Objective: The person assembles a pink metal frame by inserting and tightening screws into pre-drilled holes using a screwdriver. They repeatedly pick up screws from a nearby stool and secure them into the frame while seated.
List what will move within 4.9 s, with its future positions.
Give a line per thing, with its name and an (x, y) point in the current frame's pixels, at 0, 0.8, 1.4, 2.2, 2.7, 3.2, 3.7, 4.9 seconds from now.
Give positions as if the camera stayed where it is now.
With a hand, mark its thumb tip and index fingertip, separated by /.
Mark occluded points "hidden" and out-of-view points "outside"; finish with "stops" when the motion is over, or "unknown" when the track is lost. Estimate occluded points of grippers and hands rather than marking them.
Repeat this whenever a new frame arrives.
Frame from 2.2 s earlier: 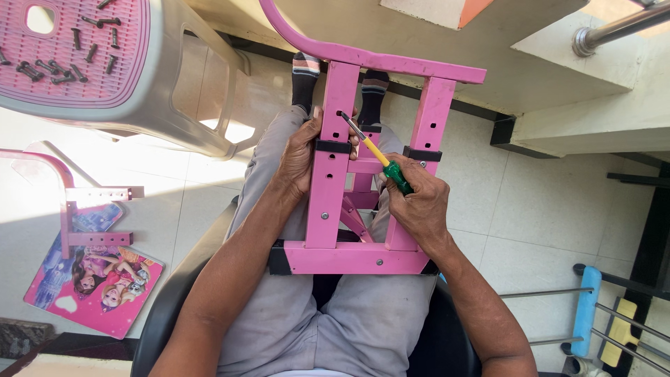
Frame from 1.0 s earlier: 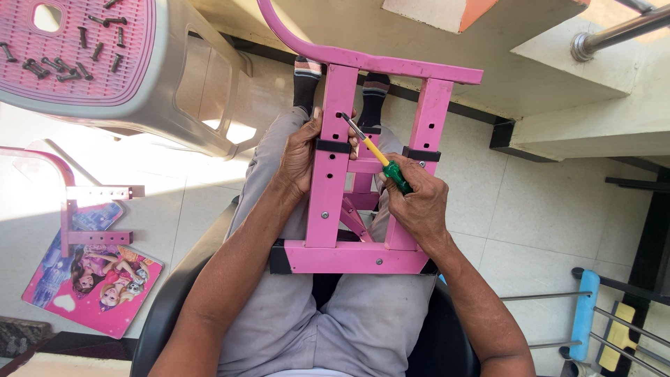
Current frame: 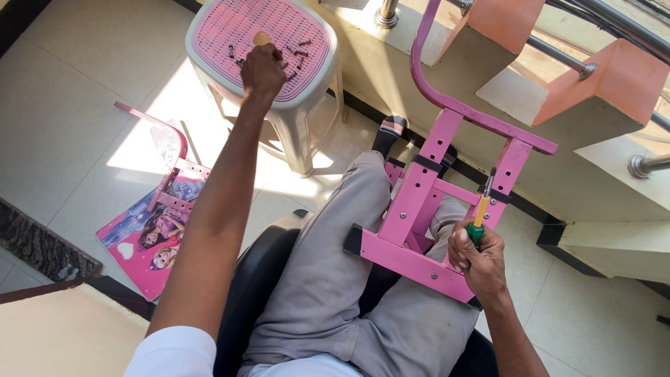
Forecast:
green and yellow screwdriver: (482, 210) (469, 217) (515, 234) (502, 248) (497, 245) stops
small metal bolt: hidden hidden (463, 235) (458, 258) stops
small metal nut: hidden hidden (458, 233) (454, 256) stops
left hand: (282, 62)/(279, 60) (257, 71)/(256, 68) (450, 234)/(462, 229) (455, 261)/(465, 253) (452, 262)/(466, 252) (455, 266)/(466, 254) stops
right hand: (462, 233)/(456, 240) (453, 236)/(446, 245) (477, 245)/(469, 235) (472, 264)/(462, 256) stops

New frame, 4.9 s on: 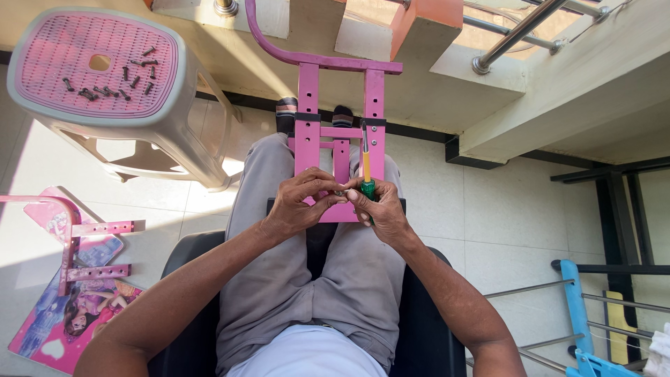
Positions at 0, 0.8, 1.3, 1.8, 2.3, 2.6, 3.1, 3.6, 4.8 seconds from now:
pink metal frame: (341, 132) (341, 132) (341, 132) (341, 132) (341, 132) (341, 132) (335, 126) stops
green and yellow screwdriver: (366, 165) (365, 166) (366, 166) (367, 166) (376, 162) (354, 141) (317, 133) (307, 141) (303, 136)
small metal bolt: (341, 193) (342, 193) (341, 193) (342, 192) (348, 179) (332, 157) (306, 138) hidden hidden
small metal nut: (338, 193) (338, 192) (338, 193) (339, 192) (310, 149) hidden hidden hidden hidden
left hand: (343, 201)/(343, 186) (342, 201)/(344, 188) (342, 201)/(345, 187) (342, 200)/(344, 188) (309, 152)/(313, 151) (281, 125)/(284, 130) (292, 131)/(297, 139) (294, 146)/(301, 142) (295, 138)/(301, 141)
right hand: (352, 193)/(344, 192) (352, 193)/(344, 193) (352, 193)/(345, 193) (353, 194)/(346, 193) (353, 186)/(353, 182) (336, 162)/(339, 160) (306, 147)/(313, 140) (303, 148)/(308, 139) (301, 146)/(308, 138)

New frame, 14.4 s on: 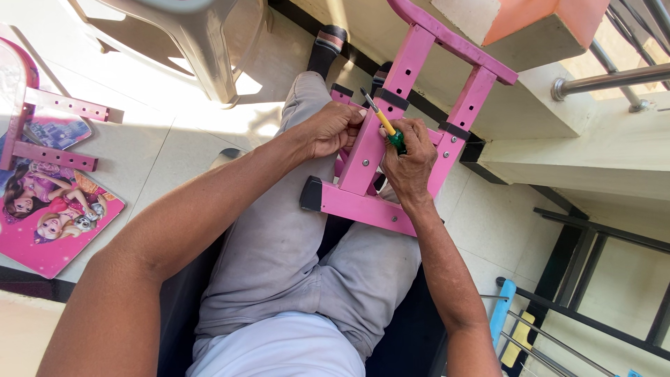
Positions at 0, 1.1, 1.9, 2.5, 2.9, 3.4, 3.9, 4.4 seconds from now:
green and yellow screwdriver: (384, 123) (383, 123) (375, 126) (371, 123) (368, 122) (368, 123) (370, 127) (380, 119)
left hand: (364, 113)/(374, 118) (368, 118)/(373, 124) (369, 111)/(373, 124) (369, 114)/(374, 125) (368, 113)/(374, 120) (375, 109)/(377, 119) (378, 110)/(379, 124) (374, 116)/(378, 121)
right hand: (382, 131)/(388, 125) (382, 131)/(387, 126) (384, 135)/(385, 126) (386, 131)/(388, 123) (385, 133)/(392, 123) (388, 133)/(390, 124) (391, 140)/(390, 123) (396, 138)/(398, 126)

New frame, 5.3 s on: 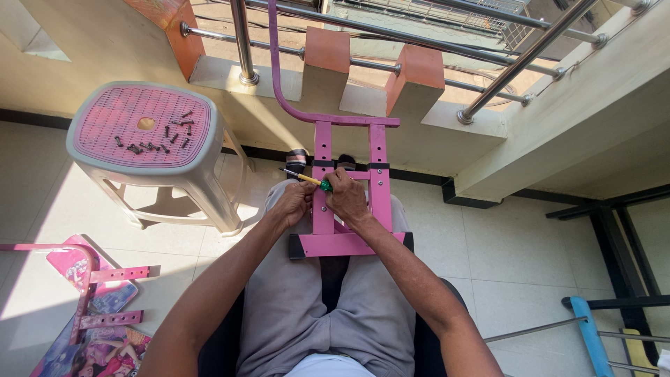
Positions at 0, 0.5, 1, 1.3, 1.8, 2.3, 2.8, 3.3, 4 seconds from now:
green and yellow screwdriver: (309, 179) (309, 182) (327, 164) (354, 181) (340, 182) (341, 181) (341, 183) (339, 182) (335, 178)
right hand: (329, 186)/(328, 179) (327, 188)/(322, 181) (323, 184)/(333, 180) (361, 197)/(364, 180) (345, 188)/(350, 180) (345, 187)/(350, 180) (345, 189)/(349, 182) (346, 189)/(349, 182) (344, 179)/(341, 170)

